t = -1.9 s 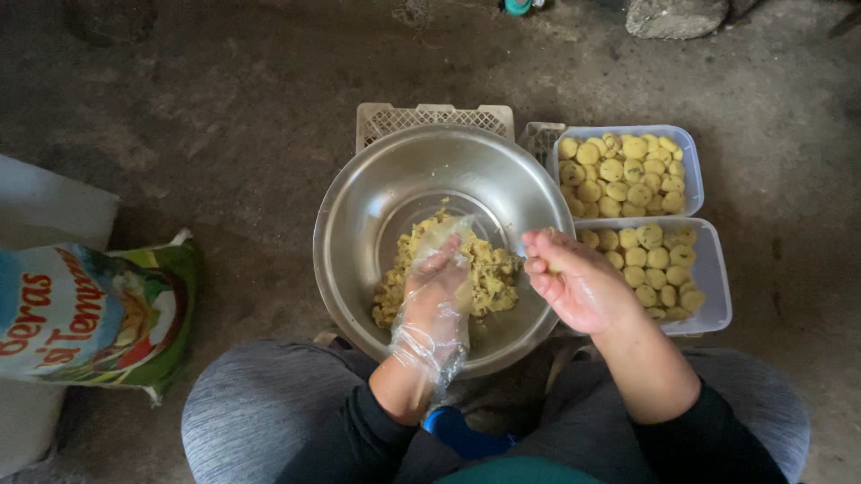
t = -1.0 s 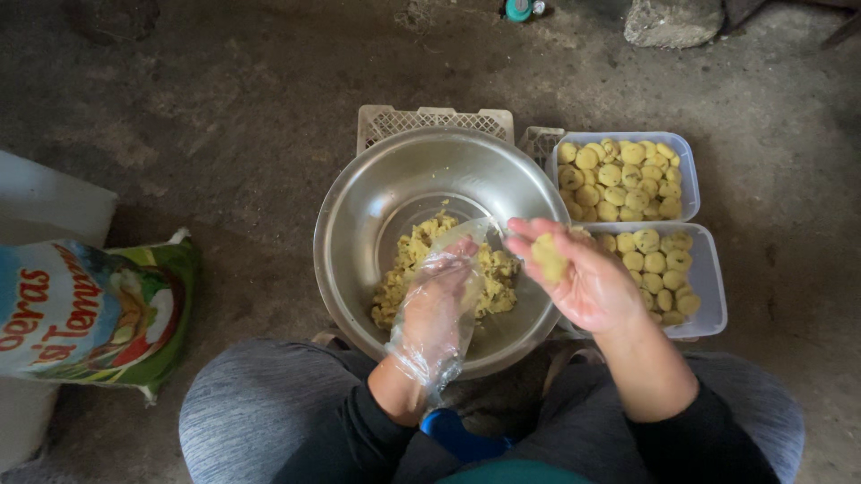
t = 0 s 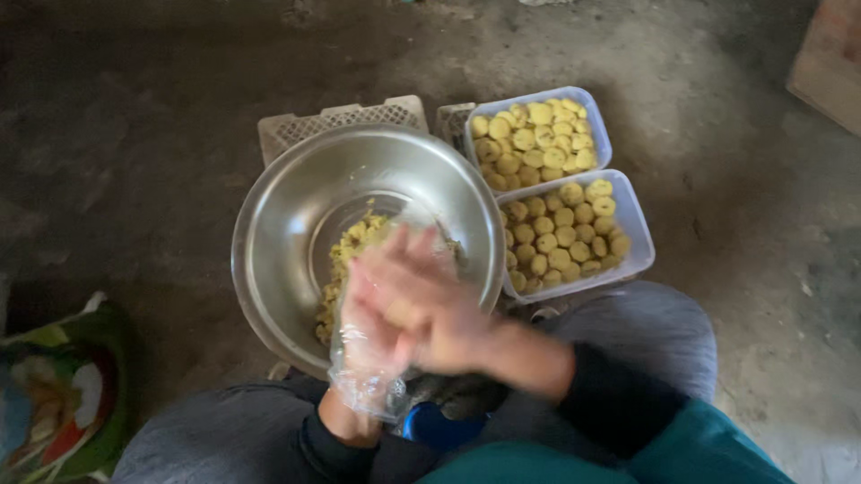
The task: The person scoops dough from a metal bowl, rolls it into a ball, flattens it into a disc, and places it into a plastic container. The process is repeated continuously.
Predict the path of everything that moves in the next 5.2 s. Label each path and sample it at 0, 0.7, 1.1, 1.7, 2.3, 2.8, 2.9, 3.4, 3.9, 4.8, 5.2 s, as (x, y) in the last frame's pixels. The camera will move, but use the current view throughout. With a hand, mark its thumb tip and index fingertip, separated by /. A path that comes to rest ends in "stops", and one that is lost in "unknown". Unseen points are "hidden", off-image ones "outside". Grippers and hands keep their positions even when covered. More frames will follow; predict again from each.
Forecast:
yellow dough piece: hidden hidden hidden (386, 332) (589, 216) hidden hidden hidden hidden hidden hidden
yellow dough piece: hidden hidden hidden hidden hidden hidden hidden hidden (445, 264) (440, 256) (467, 250)
left hand: (353, 267)/(407, 233) (395, 291)/(414, 251) (328, 374)/(332, 285) (323, 263)/(366, 223) (326, 260)/(364, 231) (316, 263)/(355, 232) (313, 262)/(349, 229) (286, 268)/(323, 226) (403, 278)/(403, 253) (411, 273)/(417, 263) (405, 286)/(403, 256)
right hand: (392, 331)/(379, 298) (384, 311)/(364, 255) (394, 379)/(349, 303) (401, 342)/(384, 321) (580, 214)/(593, 204) (579, 197)/(597, 199) (592, 185)/(611, 186) (422, 306)/(406, 272) (440, 287)/(426, 255) (445, 265)/(433, 246) (464, 227)/(450, 234)

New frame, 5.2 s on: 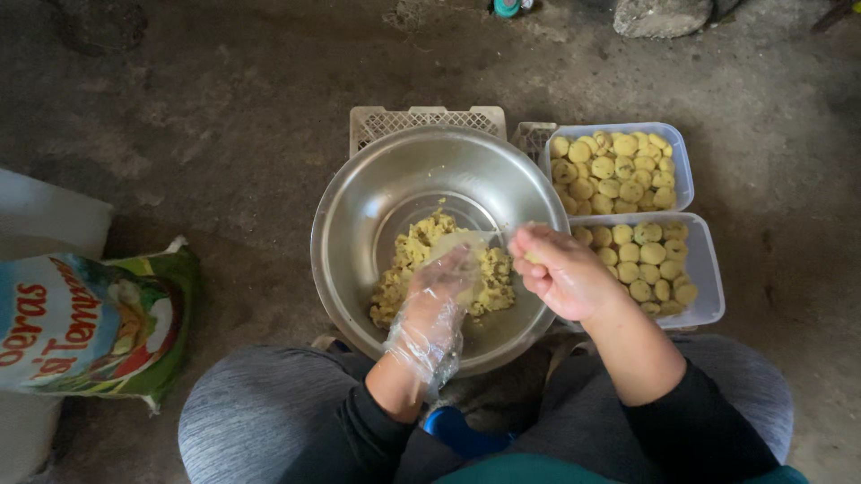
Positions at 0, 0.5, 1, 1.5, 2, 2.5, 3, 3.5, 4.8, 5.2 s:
yellow dough piece: (533, 255) (541, 263) (481, 262) (531, 242) (527, 257) (541, 261) hidden hidden (450, 308) (623, 234)
left hand: (462, 280)/(462, 253) (463, 284)/(465, 248) (482, 277)/(474, 264) (445, 260)/(458, 251) (431, 250)/(439, 234) (426, 254)/(442, 240) (443, 252)/(482, 243) (425, 292)/(446, 241) (406, 250)/(441, 230) (403, 247)/(436, 230)
right hand: (534, 233)/(519, 237) (554, 198)/(537, 249) (483, 263)/(466, 247) (514, 250)/(499, 245) (543, 204)/(515, 236) (557, 219)/(541, 269) (437, 281)/(432, 224) (414, 331)/(391, 270) (455, 319)/(449, 290) (616, 231)/(632, 221)

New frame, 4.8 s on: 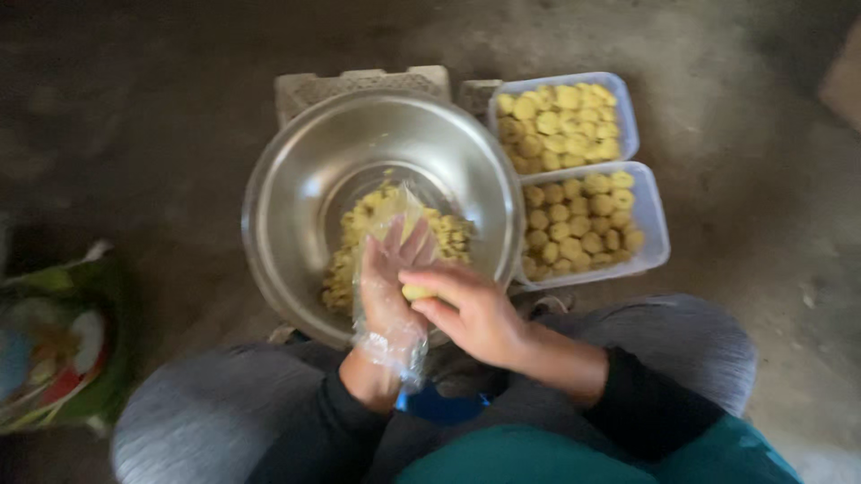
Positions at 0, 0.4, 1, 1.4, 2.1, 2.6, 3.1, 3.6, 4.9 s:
yellow dough piece: (417, 292) (590, 199) hidden hidden hidden hidden hidden hidden hidden
yellow dough piece: hidden hidden hidden hidden (463, 258) (499, 236) (504, 237) (475, 235) hidden
left hand: (366, 234)/(404, 210) (363, 231)/(398, 210) (331, 235)/(354, 207) (368, 238)/(378, 220) (445, 247)/(444, 239) (425, 251)/(437, 230) (405, 241)/(401, 211) (324, 226)/(329, 194) (425, 270)/(465, 236)
right hand: (424, 303)/(415, 272) (583, 196)/(598, 185) (435, 248)/(416, 221) (438, 231)/(429, 215) (452, 272)/(439, 233) (509, 211)/(480, 206) (528, 178)/(496, 216) (486, 202)/(469, 207) (412, 273)/(389, 218)

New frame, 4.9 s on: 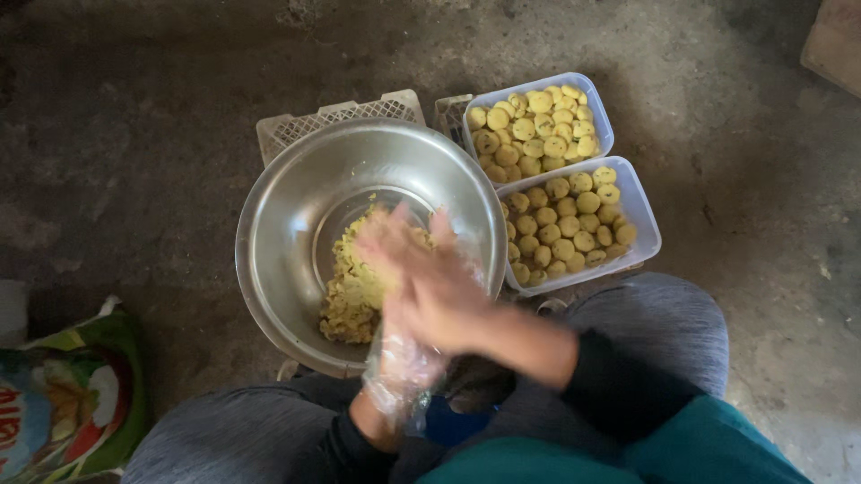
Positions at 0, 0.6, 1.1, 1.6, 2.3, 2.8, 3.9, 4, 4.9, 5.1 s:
yellow dough piece: hidden hidden hidden (394, 316) (570, 201) hidden hidden hidden hidden hidden
yellow dough piece: hidden hidden hidden hidden hidden hidden (414, 275) (422, 277) (459, 234) (467, 237)
left hand: (395, 290)/(433, 249) (334, 400)/(306, 355) (399, 318)/(390, 244) (313, 267)/(367, 213) (294, 261)/(335, 218) (287, 267)/(326, 224) (392, 258)/(412, 245) (385, 260)/(418, 247) (380, 265)/(406, 243) (390, 267)/(417, 248)
right hand: (382, 296)/(348, 246) (361, 365)/(329, 303) (394, 332)/(362, 285) (400, 324)/(393, 293) (566, 200)/(581, 186) (413, 269)/(406, 228) (410, 282)/(400, 257) (402, 281)/(395, 260) (464, 203)/(434, 207) (472, 190)/(458, 225)

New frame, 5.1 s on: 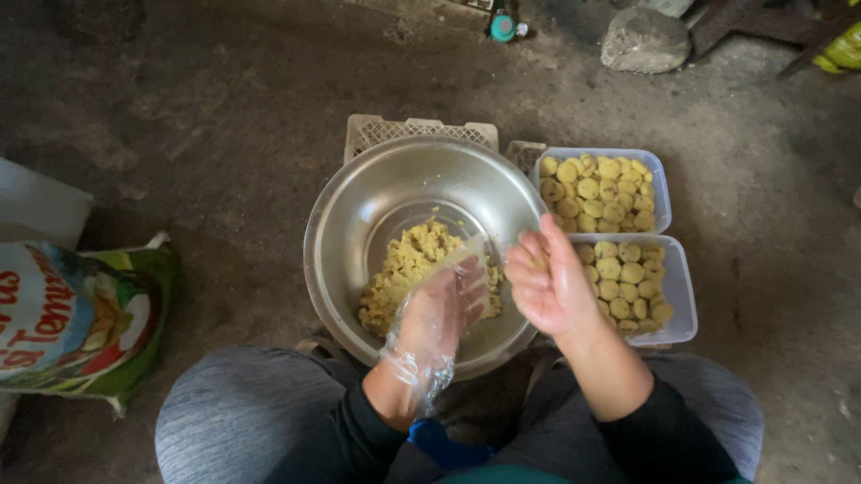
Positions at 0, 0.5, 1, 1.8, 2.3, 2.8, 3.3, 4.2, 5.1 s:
yellow dough piece: (538, 261) hidden hidden (454, 309) (609, 216) (584, 215) hidden hidden hidden
left hand: (453, 271)/(478, 261) (438, 286)/(482, 251) (431, 286)/(460, 245) (406, 245)/(462, 216) (387, 244)/(421, 221) (372, 243)/(403, 217) (391, 247)/(420, 231) (471, 269)/(473, 257) (480, 289)/(478, 274)
right hand: (552, 221)/(535, 248) (439, 292)/(431, 263) (436, 303)/(433, 251) (457, 322)/(457, 287) (599, 222)/(607, 206) (576, 215)/(587, 210) (468, 255)/(464, 242) (485, 282)/(478, 259) (551, 241)/(519, 259)

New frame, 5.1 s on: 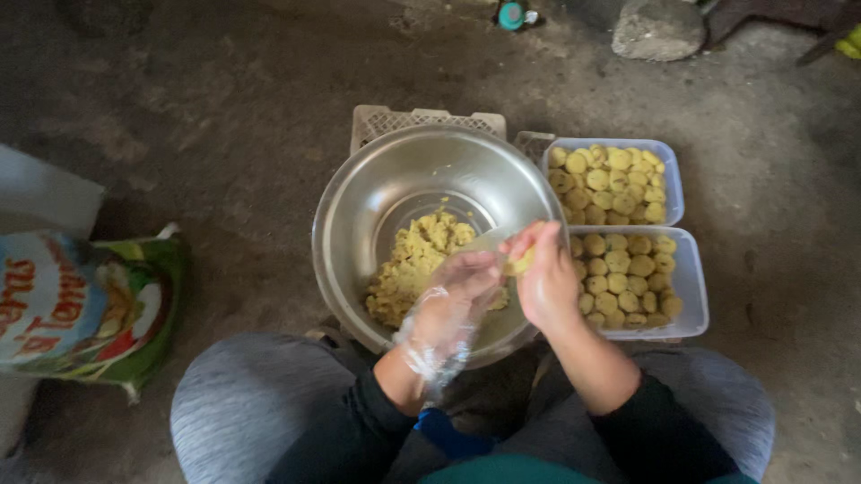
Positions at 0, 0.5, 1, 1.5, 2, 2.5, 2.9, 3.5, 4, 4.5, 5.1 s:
yellow dough piece: (518, 261) (496, 268) (545, 253) (540, 250) hidden hidden hidden (453, 307) (499, 256) hidden hidden
left hand: (489, 275)/(487, 261) (475, 263)/(465, 257) (460, 250)/(461, 231) (429, 235)/(442, 209) (416, 275)/(441, 220) (441, 264)/(477, 251) (448, 295)/(469, 230) (398, 231)/(443, 202) (414, 243)/(462, 226) (375, 230)/(414, 206) (380, 232)/(417, 211)
right hand: (561, 227)/(528, 245) (475, 280)/(475, 255) (576, 214)/(539, 247) (553, 215)/(528, 228) (442, 296)/(434, 284) (452, 315)/(424, 258) (431, 347)/(407, 290) (451, 311)/(452, 283) (502, 267)/(505, 241) (593, 248)/(608, 238) (472, 284)/(468, 265)

